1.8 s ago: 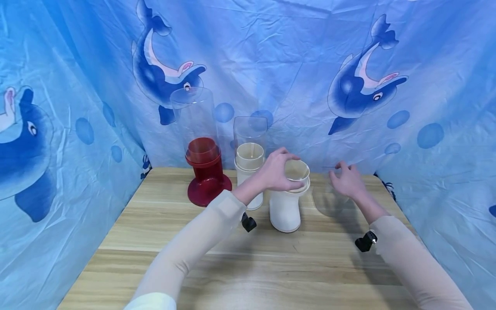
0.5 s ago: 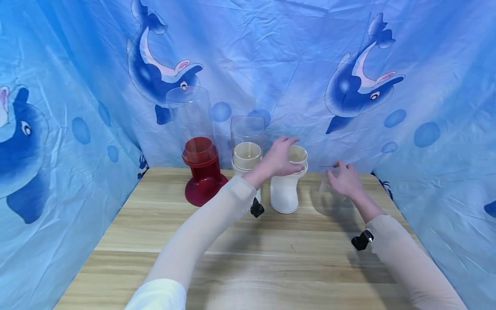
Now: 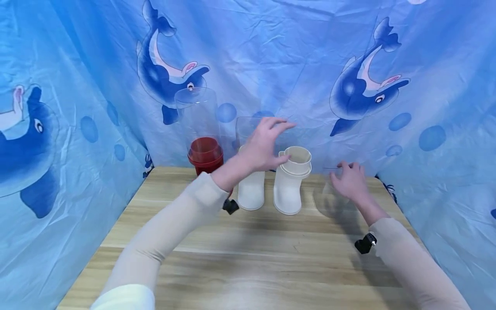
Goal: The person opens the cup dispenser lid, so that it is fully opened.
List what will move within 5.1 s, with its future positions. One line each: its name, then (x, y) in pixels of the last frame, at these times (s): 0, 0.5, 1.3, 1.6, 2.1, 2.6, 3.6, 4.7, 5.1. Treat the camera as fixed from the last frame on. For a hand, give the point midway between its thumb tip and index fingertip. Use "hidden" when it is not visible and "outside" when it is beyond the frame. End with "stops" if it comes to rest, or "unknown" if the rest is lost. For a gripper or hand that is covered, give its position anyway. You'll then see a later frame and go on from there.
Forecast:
left hand: (290, 139) (245, 130) (245, 132) stops
right hand: (333, 170) (333, 171) (334, 171) (334, 172) (333, 150) (290, 144) (263, 156) (254, 163) (253, 164)

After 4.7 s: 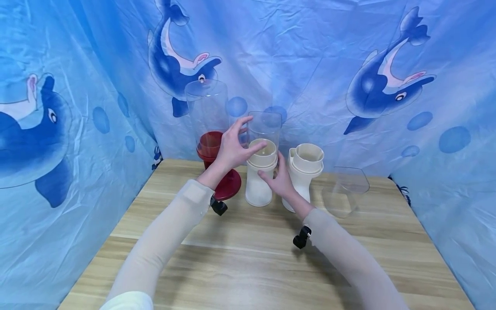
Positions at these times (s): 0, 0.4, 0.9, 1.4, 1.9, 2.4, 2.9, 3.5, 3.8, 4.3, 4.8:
white cup dispenser base: (260, 173) (261, 174) (260, 180) (262, 191) (270, 207) (283, 218) (286, 222) (286, 223) (286, 222) stops
clear plastic dispenser lid: (263, 136) (264, 137) (263, 140) (266, 149) (278, 166) (290, 176) (294, 181) stops
left hand: (254, 129) (255, 130) (254, 133) (257, 143) (267, 164) (275, 175) (280, 183) (269, 181) (266, 188) (269, 197) (270, 198)
right hand: (264, 160) (263, 161) (262, 164) (265, 174) (274, 192) (288, 203) (291, 210) (305, 202) (320, 187) (312, 186) (307, 188)

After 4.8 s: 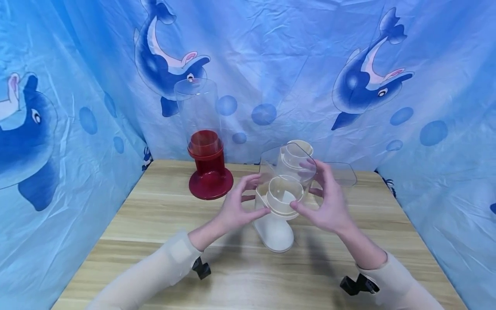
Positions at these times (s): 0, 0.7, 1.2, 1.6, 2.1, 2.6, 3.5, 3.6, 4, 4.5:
left hand: (261, 193) (260, 200) (260, 201) (261, 203) (261, 207) (261, 207) (265, 195) stops
right hand: (297, 182) (300, 180) (302, 179) (304, 178) (307, 179) (308, 181) (272, 169) (271, 169) stops

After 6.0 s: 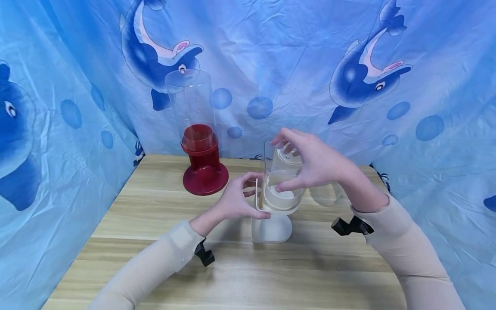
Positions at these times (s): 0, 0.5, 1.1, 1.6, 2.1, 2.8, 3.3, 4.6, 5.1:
clear plastic dispenser lid: (286, 169) (286, 169) (290, 171) (288, 171) (290, 170) (288, 169) (289, 170) (289, 163) (294, 159)
right hand: (270, 168) (271, 170) (288, 166) (282, 178) (288, 175) (291, 168) (293, 171) (271, 161) (280, 148)

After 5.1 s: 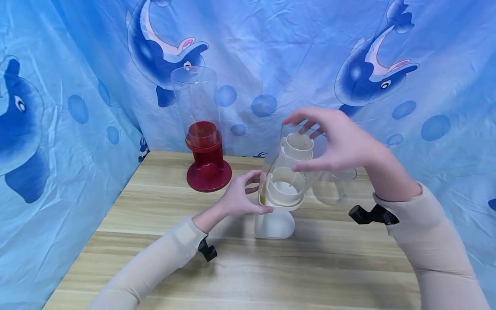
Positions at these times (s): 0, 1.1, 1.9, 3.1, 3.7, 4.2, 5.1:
white cup dispenser base: (279, 203) (271, 208) (269, 209) (263, 207) (262, 206) (261, 204) (257, 194)
clear plastic dispenser lid: (298, 156) (347, 152) (350, 155) (365, 157) (380, 158) (385, 160) (381, 172)
left hand: (265, 191) (257, 185) (269, 184) (268, 184) (268, 184) (266, 181) (260, 171)
right hand: (285, 145) (354, 121) (359, 128) (379, 128) (403, 125) (411, 126) (399, 142)

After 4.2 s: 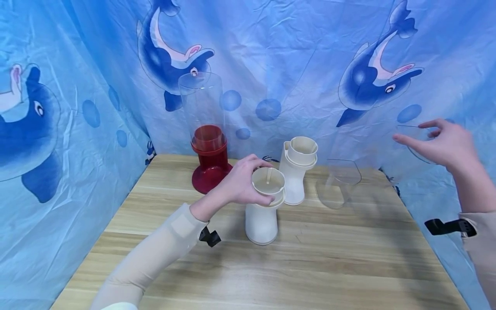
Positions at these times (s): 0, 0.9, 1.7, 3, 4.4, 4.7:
white cup dispenser base: (264, 206) (261, 196) (259, 191) (259, 183) (260, 171) (261, 168)
clear plastic dispenser lid: (390, 164) (386, 175) (377, 181) (372, 186) stops
left hand: (269, 184) (264, 173) (262, 168) (260, 160) (260, 147) (260, 145)
right hand: (415, 129) (403, 145) (385, 155) (377, 166) (379, 164) (381, 164)

